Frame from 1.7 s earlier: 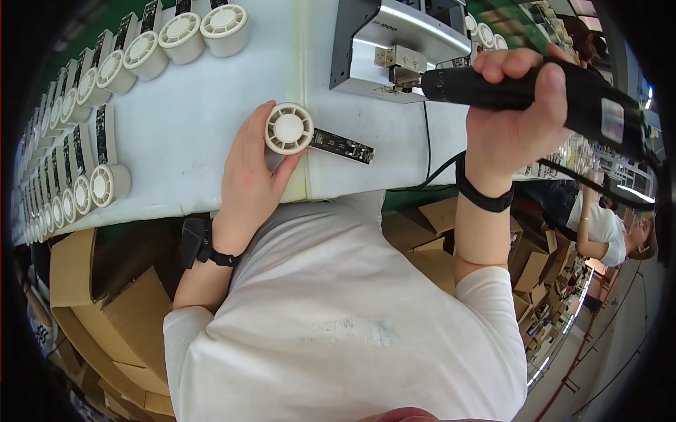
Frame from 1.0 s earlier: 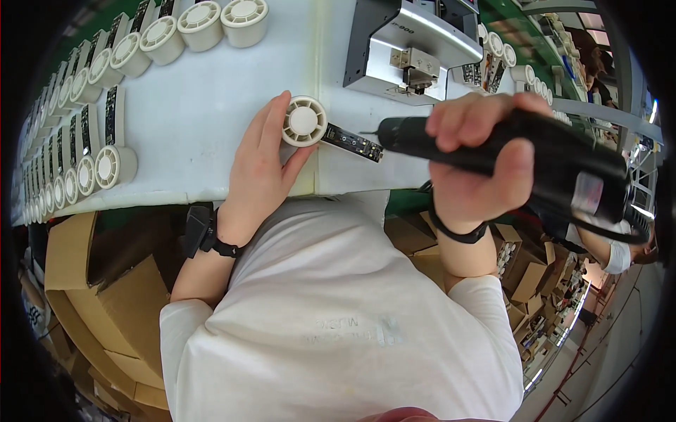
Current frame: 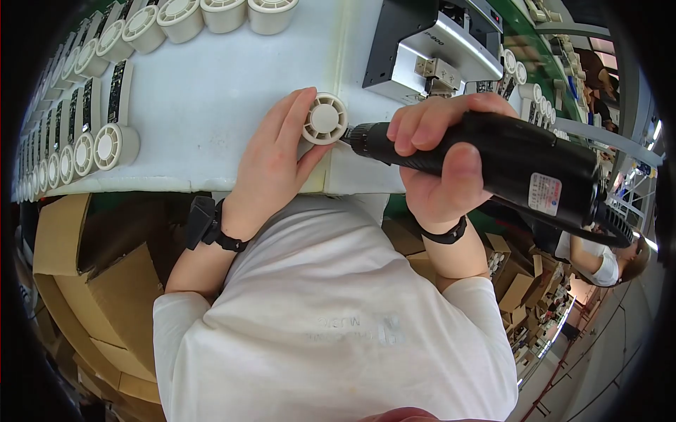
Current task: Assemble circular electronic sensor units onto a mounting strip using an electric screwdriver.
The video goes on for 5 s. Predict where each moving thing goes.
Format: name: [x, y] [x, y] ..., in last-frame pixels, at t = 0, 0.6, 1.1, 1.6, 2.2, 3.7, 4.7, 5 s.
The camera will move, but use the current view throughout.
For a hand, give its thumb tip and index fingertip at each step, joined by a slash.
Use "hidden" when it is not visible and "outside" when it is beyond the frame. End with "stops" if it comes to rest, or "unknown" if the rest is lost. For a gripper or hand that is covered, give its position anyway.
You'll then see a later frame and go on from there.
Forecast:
black electric screwdriver: [486, 156] [467, 172] [514, 175] [492, 185] [497, 247] [526, 143] [507, 129] [543, 134]
white round unit with circuit strip: [324, 119] [322, 120] [186, 151] [136, 135] [142, 140] stops
white round unit with circuit strip: hidden [512, 148] [512, 148] [512, 148] [512, 150] [310, 129] stops
left hand: [322, 141]/[314, 89] [325, 142]/[321, 91] [209, 149]/[186, 127] [149, 121]/[121, 119] [498, 146]/[521, 151] [320, 145]/[297, 96] unknown
right hand: [466, 163]/[475, 83] [391, 189]/[422, 128] [531, 169]/[526, 127] [486, 179]/[493, 151] [476, 254]/[494, 231] [520, 118]/[525, 97] [479, 111]/[487, 95] [539, 111]/[542, 88]

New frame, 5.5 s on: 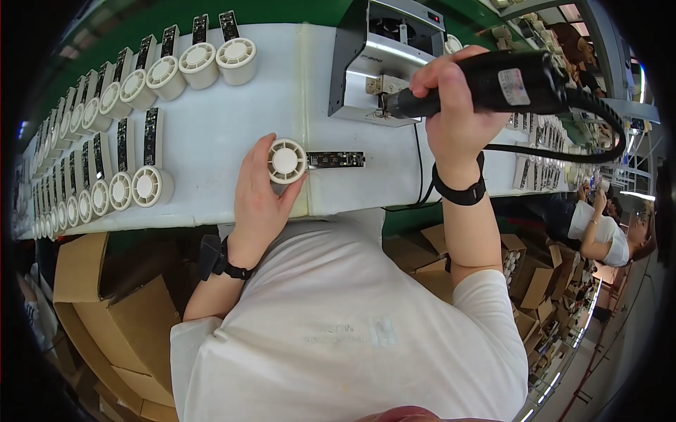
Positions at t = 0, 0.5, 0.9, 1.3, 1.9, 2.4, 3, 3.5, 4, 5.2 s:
black electric screwdriver: [477, 88] [468, 157] [456, 164] [448, 174] [481, 90] [427, 136] [421, 140] [458, 191] [450, 212] [419, 119]
white round unit with circuit strip: [286, 160] [288, 162] [290, 163] [289, 159] [290, 161] [291, 158] [292, 158] [294, 149] [294, 149] [291, 158]
right hand: [453, 70]/[460, 53] [456, 145]/[464, 116] [443, 157]/[448, 127] [431, 169]/[440, 134] [468, 69]/[469, 45] [398, 130]/[409, 81] [433, 140]/[417, 78] [498, 225]/[485, 132] [455, 246]/[455, 155] [359, 111]/[383, 73]

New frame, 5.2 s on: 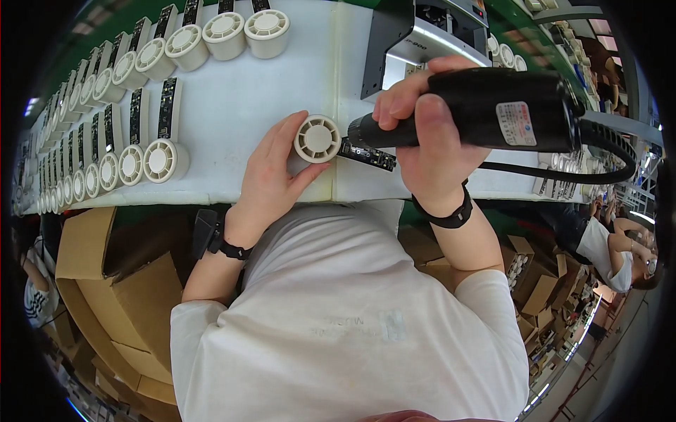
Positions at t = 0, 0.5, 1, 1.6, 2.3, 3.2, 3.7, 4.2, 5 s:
black electric screwdriver: [467, 114] [471, 117] [453, 121] [552, 107] [508, 163] [423, 168] [445, 207] [532, 189] [527, 176]
white round unit with circuit strip: [317, 139] [317, 138] [318, 137] [322, 142] [324, 140] [325, 140] [325, 140] [272, 181] [218, 165]
right hand: [406, 98]/[432, 60] [404, 103]/[433, 64] [381, 111]/[399, 85] [556, 88]/[558, 64] [510, 149]/[514, 98] [430, 158]/[437, 95] [385, 166]/[409, 114] [553, 185]/[538, 159] [496, 163]/[495, 160]

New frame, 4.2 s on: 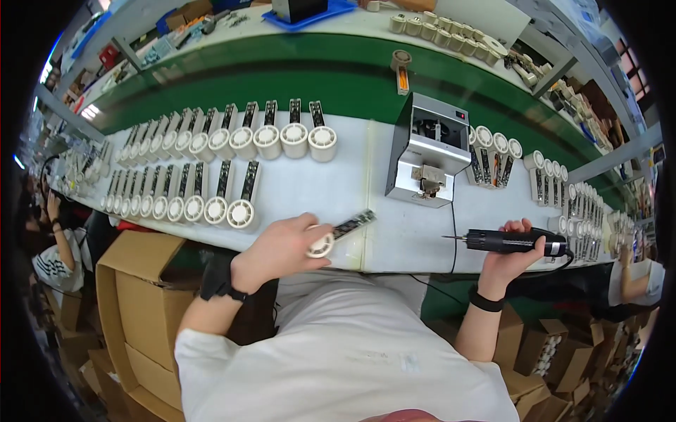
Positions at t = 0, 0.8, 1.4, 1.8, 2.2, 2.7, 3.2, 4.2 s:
white round unit with circuit strip: [319, 243] [283, 224] stops
white round unit with orange strip: [401, 60] [401, 60] [369, 53] [357, 53] [335, 35] [472, 176] [550, 230] [593, 230]
left hand: [320, 264]/[329, 237] [326, 133]/[314, 109] [366, 81]/[350, 84] [356, 68]/[350, 79] [328, 99]/[331, 108] [432, 224]/[425, 222] [509, 246]/[516, 231] [371, 244]/[382, 231]
right hand: [542, 240]/[527, 222] [498, 237]/[497, 235] [499, 249]/[498, 252] [488, 257]/[490, 258] [492, 259]/[488, 258] [492, 213]/[484, 216] [523, 233]/[513, 231] [583, 232]/[581, 241]

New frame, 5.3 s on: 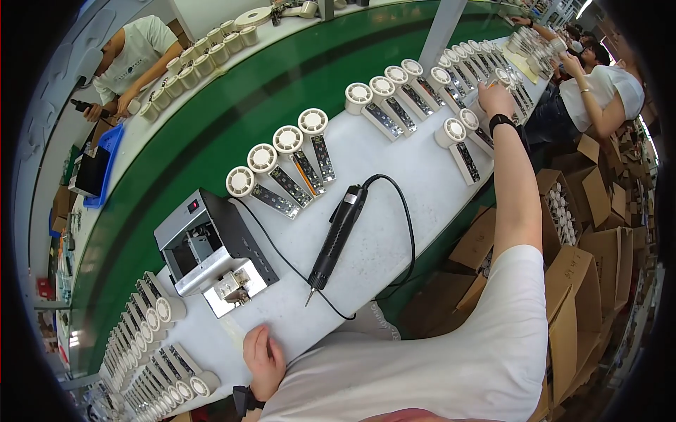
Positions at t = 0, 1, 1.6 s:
black electric screwdriver: [337, 236] [330, 246] [418, 325]
white round unit with orange strip: [504, 78] [489, 105] [489, 105]
left hand: [271, 342]/[266, 330] [331, 268]/[317, 239] [241, 181]/[241, 168]
right hand: [483, 85]/[495, 94] [339, 247]/[341, 230] [420, 286]/[406, 260]

